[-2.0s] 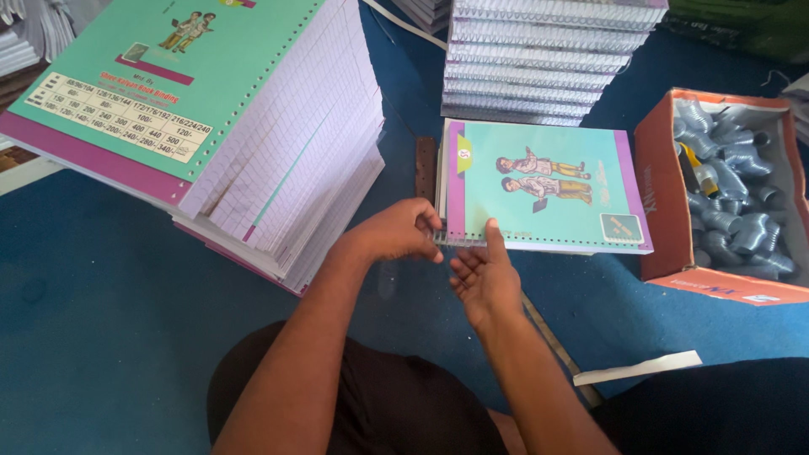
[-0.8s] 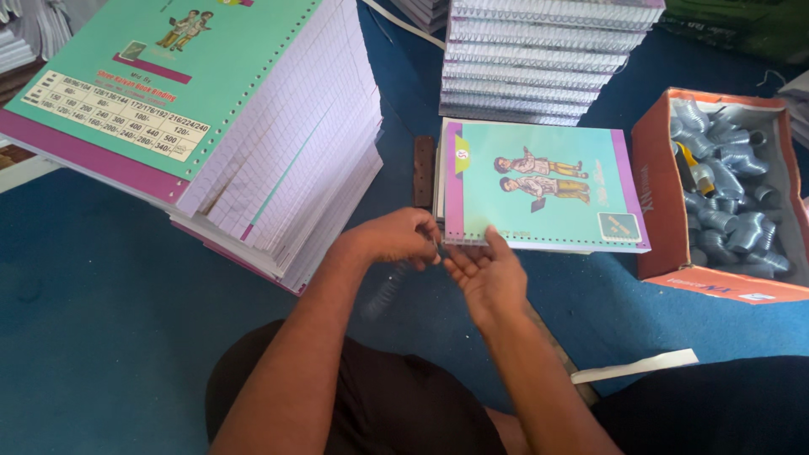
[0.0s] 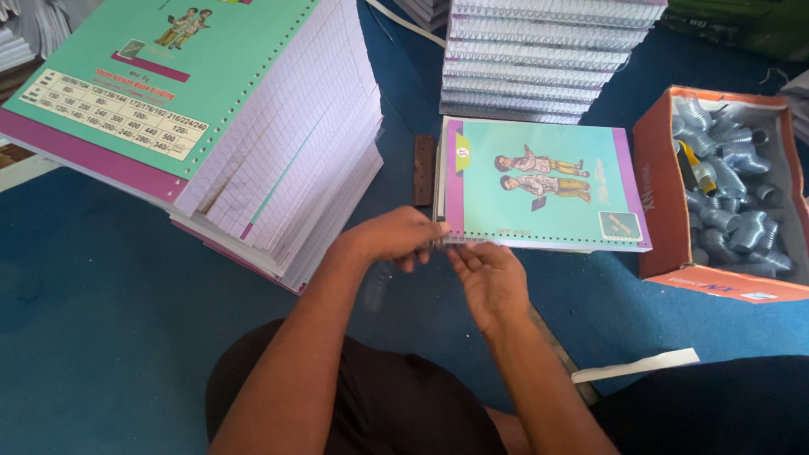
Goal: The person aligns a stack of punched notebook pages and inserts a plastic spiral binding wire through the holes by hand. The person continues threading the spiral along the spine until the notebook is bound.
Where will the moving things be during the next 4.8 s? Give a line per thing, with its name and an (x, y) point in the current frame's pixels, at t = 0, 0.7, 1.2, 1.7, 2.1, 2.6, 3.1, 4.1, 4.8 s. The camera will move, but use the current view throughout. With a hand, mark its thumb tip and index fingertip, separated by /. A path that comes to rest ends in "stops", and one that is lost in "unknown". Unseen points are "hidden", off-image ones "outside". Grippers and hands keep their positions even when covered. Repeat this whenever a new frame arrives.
left hand: (449, 229)/(433, 252) (444, 264)/(437, 237) (448, 263)/(432, 238) (447, 258)/(438, 236) (448, 263)/(438, 235) (452, 253)/(442, 246) (449, 242)/(438, 216) (456, 221)/(461, 233) (451, 228)/(450, 225)
right hand: (475, 240)/(478, 230) (500, 228)/(475, 232) (496, 230)/(480, 237) (501, 228)/(481, 241) (488, 234)/(479, 238) (497, 230)/(480, 242) (508, 225)/(478, 246) (500, 242)/(497, 233) (500, 228)/(495, 237)

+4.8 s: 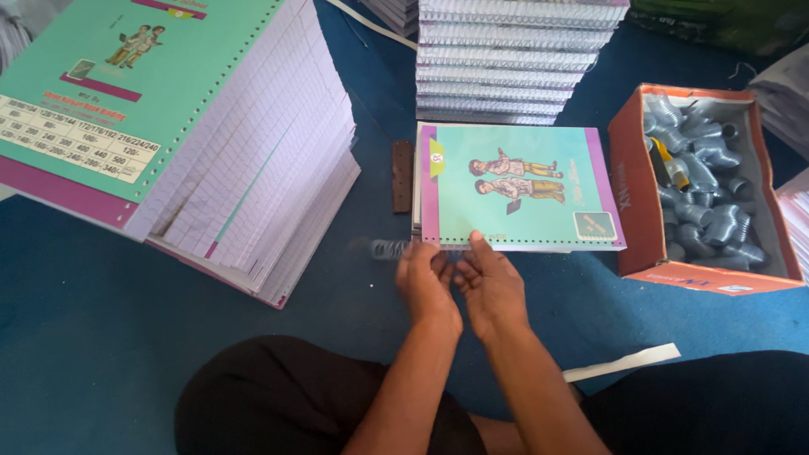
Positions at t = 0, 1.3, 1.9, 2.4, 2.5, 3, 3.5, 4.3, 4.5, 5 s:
right hand: (478, 235)/(475, 243) (488, 231)/(471, 250) (487, 237)/(477, 241) (496, 240)/(482, 244) (502, 240)/(484, 240) (501, 237)/(480, 237) (485, 243)/(478, 247) (485, 240)/(474, 244) (494, 236)/(478, 242) (508, 242)/(486, 237)

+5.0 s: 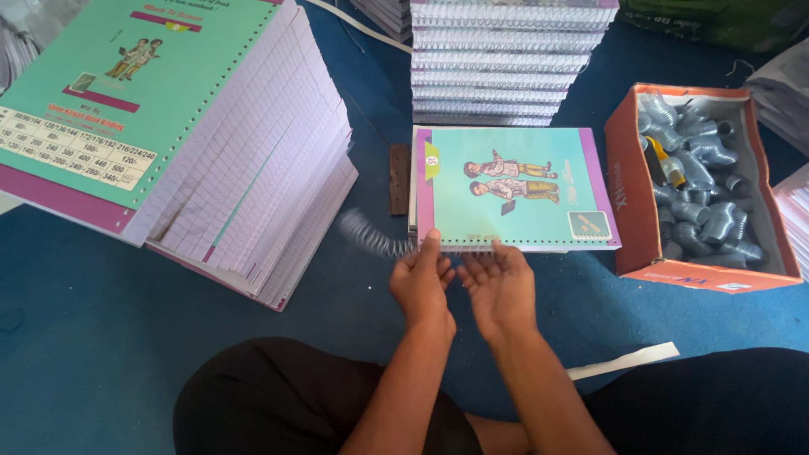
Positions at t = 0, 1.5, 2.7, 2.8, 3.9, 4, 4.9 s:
clear plastic spiral coil: (412, 249) (423, 248) (418, 250) (419, 250) (424, 248) stops
left hand: (432, 236)/(431, 246) (433, 236)/(434, 246) (449, 242)/(442, 234) (451, 244)/(444, 240) (431, 234)/(438, 245) (425, 238)/(432, 237) (438, 238)/(430, 245)
right hand: (504, 242)/(483, 237) (483, 245)/(475, 250) (494, 237)/(484, 248) (496, 241)/(481, 249) (488, 247)/(487, 238) (491, 241)/(486, 243) (497, 248)/(484, 242)

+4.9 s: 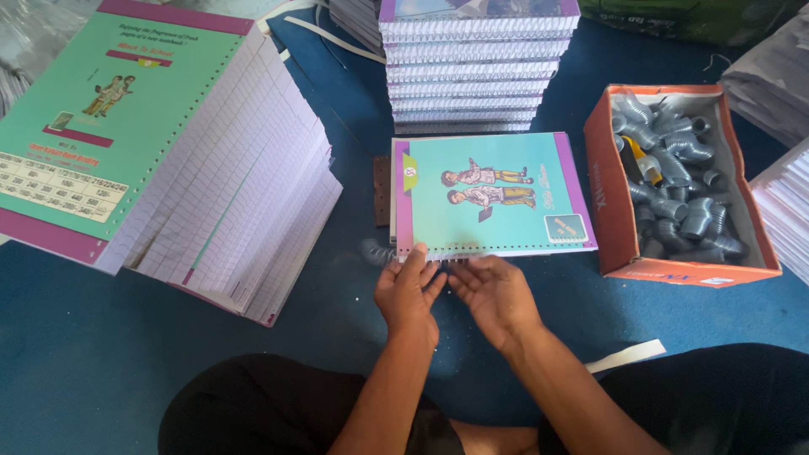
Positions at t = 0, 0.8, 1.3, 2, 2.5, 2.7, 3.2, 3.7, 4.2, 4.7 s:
right hand: (478, 256)/(466, 251) (491, 248)/(467, 252) (482, 252)/(468, 249) (491, 243)/(470, 255) (477, 253)/(474, 252) (478, 244)/(470, 260) (472, 246)/(469, 259) (473, 244)/(470, 256) (477, 246)/(467, 261) (496, 240)/(472, 265)

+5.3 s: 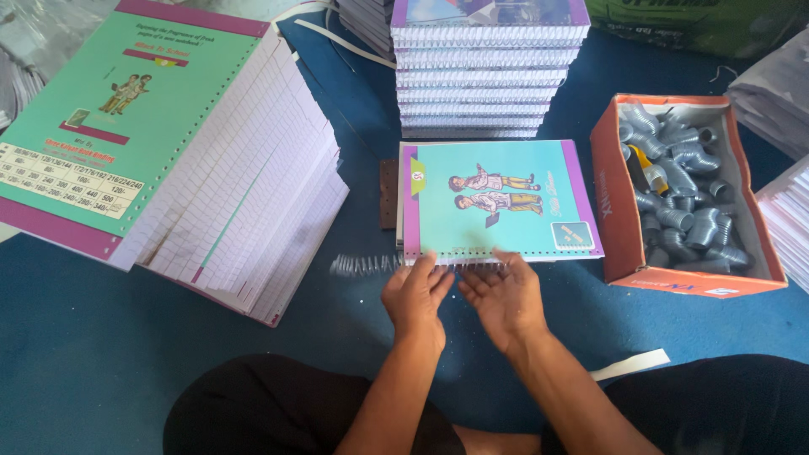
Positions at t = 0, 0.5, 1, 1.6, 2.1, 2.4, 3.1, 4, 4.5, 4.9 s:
right hand: (502, 252)/(477, 251) (490, 256)/(480, 255) (479, 259)/(475, 254) (508, 249)/(486, 253) (487, 257)/(480, 247) (493, 251)/(480, 254) (510, 247)/(485, 252) (494, 247)/(483, 259) stops

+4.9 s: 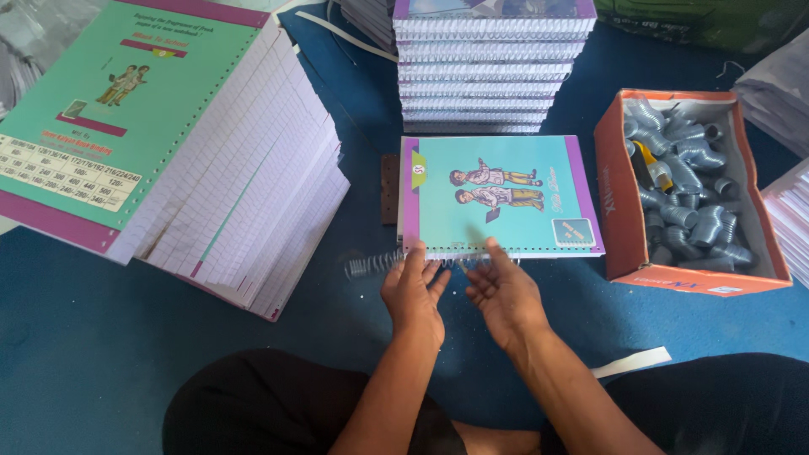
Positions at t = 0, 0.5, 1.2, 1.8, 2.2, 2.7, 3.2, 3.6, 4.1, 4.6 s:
right hand: (494, 245)/(485, 257) (513, 240)/(491, 263) (485, 254)/(483, 245) (492, 245)/(481, 256) (501, 244)/(485, 254) (527, 246)/(496, 247) (496, 249)/(492, 246) (489, 251)/(488, 248) (493, 243)/(485, 253) (531, 242)/(506, 250)

